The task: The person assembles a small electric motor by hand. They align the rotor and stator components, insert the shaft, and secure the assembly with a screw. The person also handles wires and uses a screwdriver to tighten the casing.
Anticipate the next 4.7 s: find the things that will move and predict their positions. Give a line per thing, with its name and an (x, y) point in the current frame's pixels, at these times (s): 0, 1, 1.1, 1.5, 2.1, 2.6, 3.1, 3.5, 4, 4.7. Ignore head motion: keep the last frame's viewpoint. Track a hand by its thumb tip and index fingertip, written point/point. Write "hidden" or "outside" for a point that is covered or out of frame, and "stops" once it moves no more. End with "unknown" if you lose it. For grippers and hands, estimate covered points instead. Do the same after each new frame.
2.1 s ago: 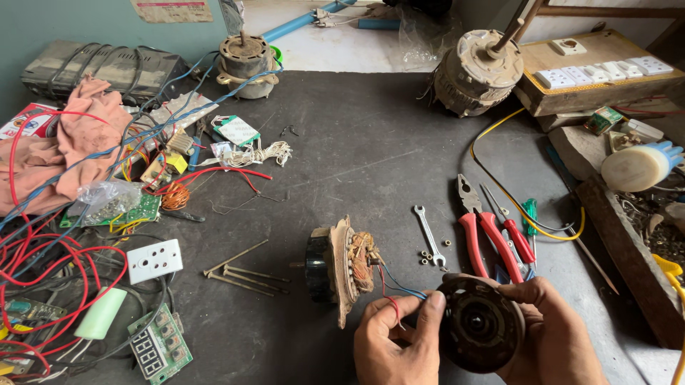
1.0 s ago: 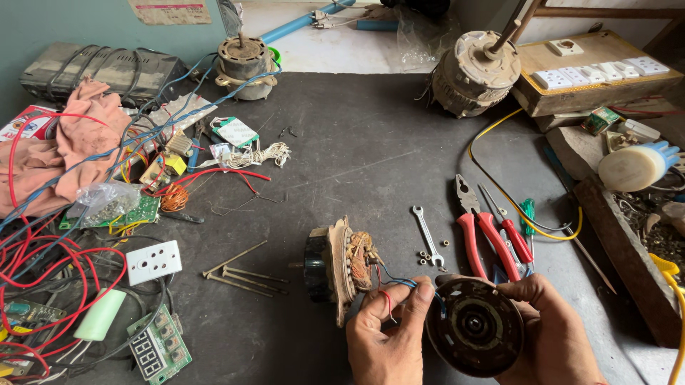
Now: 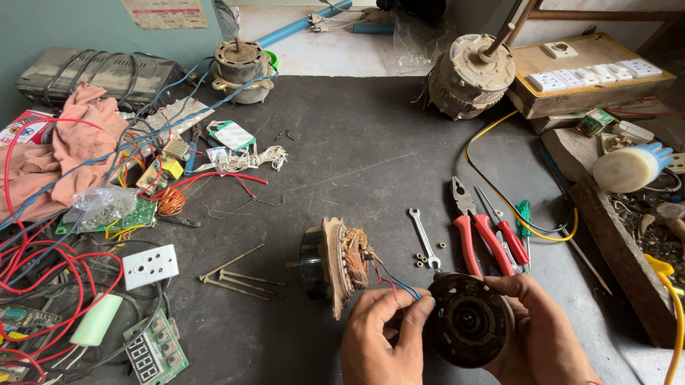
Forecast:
motor body with copper windings and black cap: (334, 264) (336, 264) (336, 265) (335, 263) (335, 257) (336, 268) (338, 270) (339, 276) (341, 248) (337, 247)
round brown motor end cover: (468, 320) (453, 309) (453, 311) (451, 317) (451, 316) (443, 317) (439, 318) (442, 314) (418, 293) (412, 285)
left hand: (427, 299)/(422, 292) (404, 293)/(406, 303) (405, 288)/(404, 296) (404, 290)/(401, 295) (404, 288)/(399, 299) (414, 297)/(403, 305) (415, 298)/(411, 302) (417, 309)/(410, 310) (402, 294)/(397, 297) (429, 275)/(393, 283)
right hand: (503, 283)/(471, 288) (479, 269)/(460, 267) (474, 268)/(455, 265) (473, 277)/(454, 276) (471, 277)/(450, 278) (466, 279)/(438, 283) (458, 276)/(430, 285) (462, 273)/(433, 283) (440, 310)/(419, 297) (424, 312)/(420, 288)

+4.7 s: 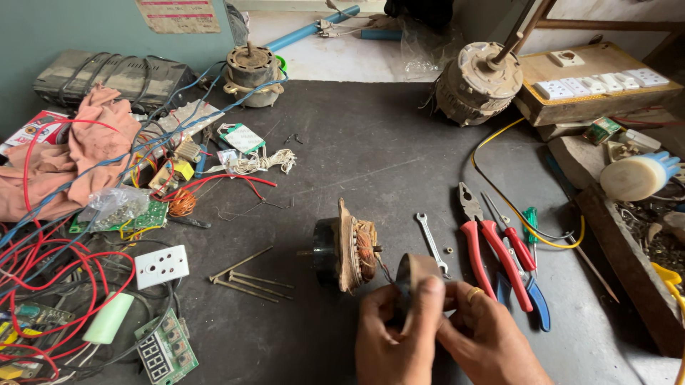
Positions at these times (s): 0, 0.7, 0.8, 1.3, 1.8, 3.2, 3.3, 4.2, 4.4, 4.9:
motor body with copper windings and black cap: (344, 250) (340, 269) (340, 269) (345, 255) (345, 243) (338, 248) (336, 248) (334, 256) stops
round brown motor end cover: (417, 289) (403, 286) (403, 286) (404, 280) (397, 285) (405, 270) (404, 273) (395, 283) stops
left hand: (435, 279)/(398, 286) (394, 259)/(376, 285) (400, 264)/(383, 283) (428, 321)/(384, 361) (380, 244)/(314, 236) (387, 308)/(391, 227) (385, 306)/(394, 226) (388, 300)/(390, 259) (386, 300)/(385, 256) (393, 302)/(387, 252)
right hand: (429, 315)/(425, 291) (438, 338)/(429, 330) (438, 337)/(436, 312) (403, 318)/(417, 248) (391, 332)/(417, 260) (427, 306)/(424, 283) (421, 311)/(416, 295) (423, 314)/(420, 279) (425, 312)/(421, 300) (425, 308)/(421, 268)

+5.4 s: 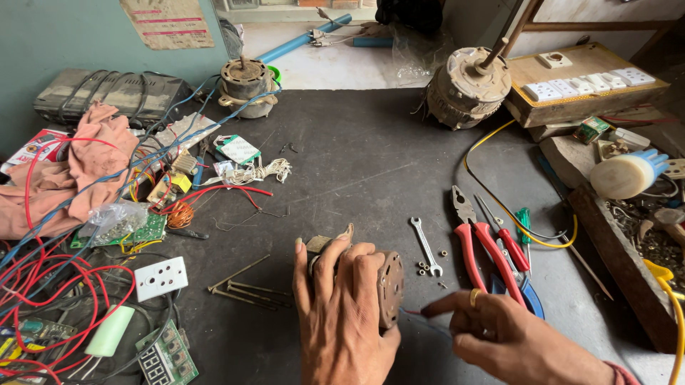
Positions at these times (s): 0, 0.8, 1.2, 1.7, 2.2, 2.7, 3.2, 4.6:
motor body with copper windings and black cap: (326, 264) (334, 275) (333, 258) (339, 261) (353, 262) (355, 263) (338, 258) (399, 290)
round brown motor end cover: (386, 289) (383, 290) (374, 272) (378, 268) (386, 270) (388, 269) (382, 275) (449, 286)
left hand: (383, 312)/(376, 258) (409, 345)/(372, 233) (349, 279)/(297, 256) (352, 276)/(305, 257) (371, 281)/(327, 251) (374, 282)/(330, 252) (358, 278)/(336, 249) (452, 323)/(386, 248)
right hand: (452, 336)/(438, 306) (380, 332)/(399, 259) (374, 316)/(391, 245) (378, 311)/(395, 233) (389, 314)/(401, 236) (388, 310)/(405, 236) (431, 258)/(419, 231) (450, 261)/(419, 245)

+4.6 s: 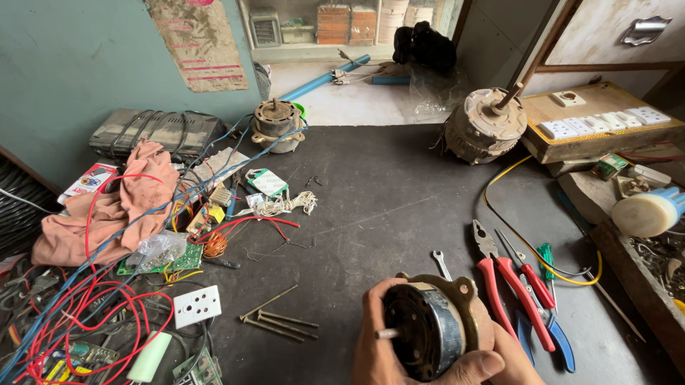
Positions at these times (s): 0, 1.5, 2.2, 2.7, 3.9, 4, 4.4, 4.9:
motor body with copper windings and black cap: (428, 326) (454, 337) (461, 340) (466, 339) (467, 339) (468, 341) (467, 340) (411, 323)
round brown motor end cover: (477, 324) hidden hidden hidden hidden hidden hidden (452, 313)
left hand: (485, 362)/(415, 284) (460, 356)/(410, 287) (469, 346)/(430, 296) (469, 346)/(438, 296) (463, 350)/(428, 307) (466, 352)/(430, 307) (465, 353)/(432, 305) (400, 322)/(389, 277)

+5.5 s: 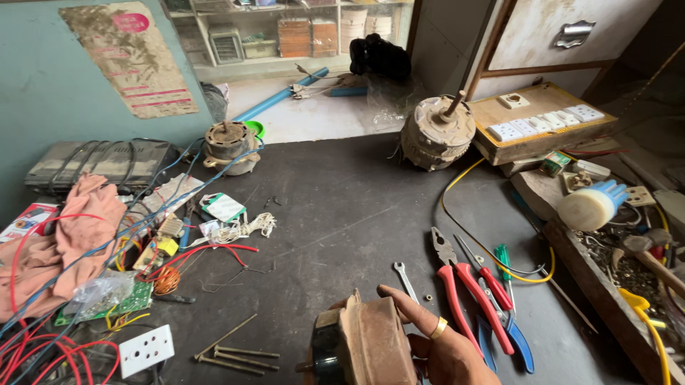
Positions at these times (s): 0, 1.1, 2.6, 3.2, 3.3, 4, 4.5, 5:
motor body with copper windings and black cap: (337, 348) (351, 342) (222, 312) (330, 333) (332, 328) (343, 332) (343, 334) (364, 347)
round brown motor end cover: (385, 342) (389, 329) hidden (288, 323) (293, 321) (310, 323) (310, 324) (333, 330)
long metal bolt: (247, 352) (247, 352) hidden (441, 284) (430, 292) (383, 315) (406, 330) (405, 332)
left hand: (346, 302)/(361, 300) (395, 354)/(316, 312) (222, 306)/(212, 284) (347, 325)/(310, 299) (353, 326)/(309, 305) (368, 339)/(307, 315) (369, 339)/(306, 319) (383, 363)/(320, 323)
right hand: (386, 366)/(385, 295) (373, 340)/(395, 319) (269, 360)/(253, 341) (439, 299)/(430, 283) (420, 308)/(416, 295) (379, 322)/(384, 318) (387, 323)/(387, 322) (408, 310)/(397, 313)

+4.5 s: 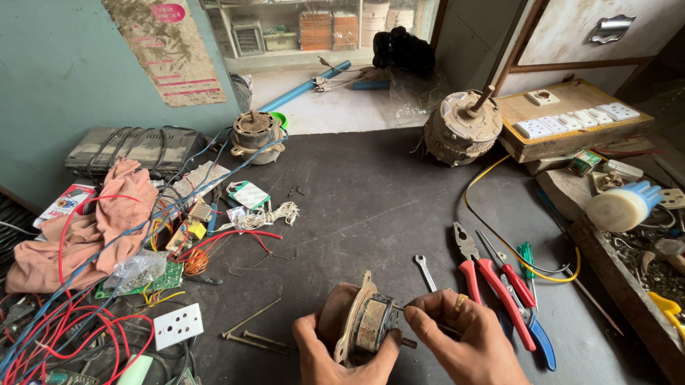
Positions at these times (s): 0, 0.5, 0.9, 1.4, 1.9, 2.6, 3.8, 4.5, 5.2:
motor body with copper windings and black cap: (369, 321) (390, 334) (391, 339) (391, 335) (424, 337) (437, 329) (402, 326) (404, 317) (409, 334)
round brown motor end cover: (337, 310) (360, 316) (362, 320) (360, 318) (391, 326) (406, 334) (426, 353) (415, 354) (369, 336)
left hand: (396, 327)/(333, 305) (409, 352)/(348, 309) (412, 363)/(352, 309) (408, 350)/(353, 311) (397, 328)/(362, 321) (439, 344)/(394, 329) (431, 344)/(409, 298) (423, 352)/(407, 299) (387, 354)/(348, 292)
right hand: (413, 313)/(412, 313) (434, 302)/(422, 304) (433, 305)/(421, 301) (441, 311)/(441, 329) (445, 316)/(434, 327) (453, 343)/(459, 310) (444, 306)/(424, 305) (446, 305)/(424, 305) (406, 346)/(403, 295)

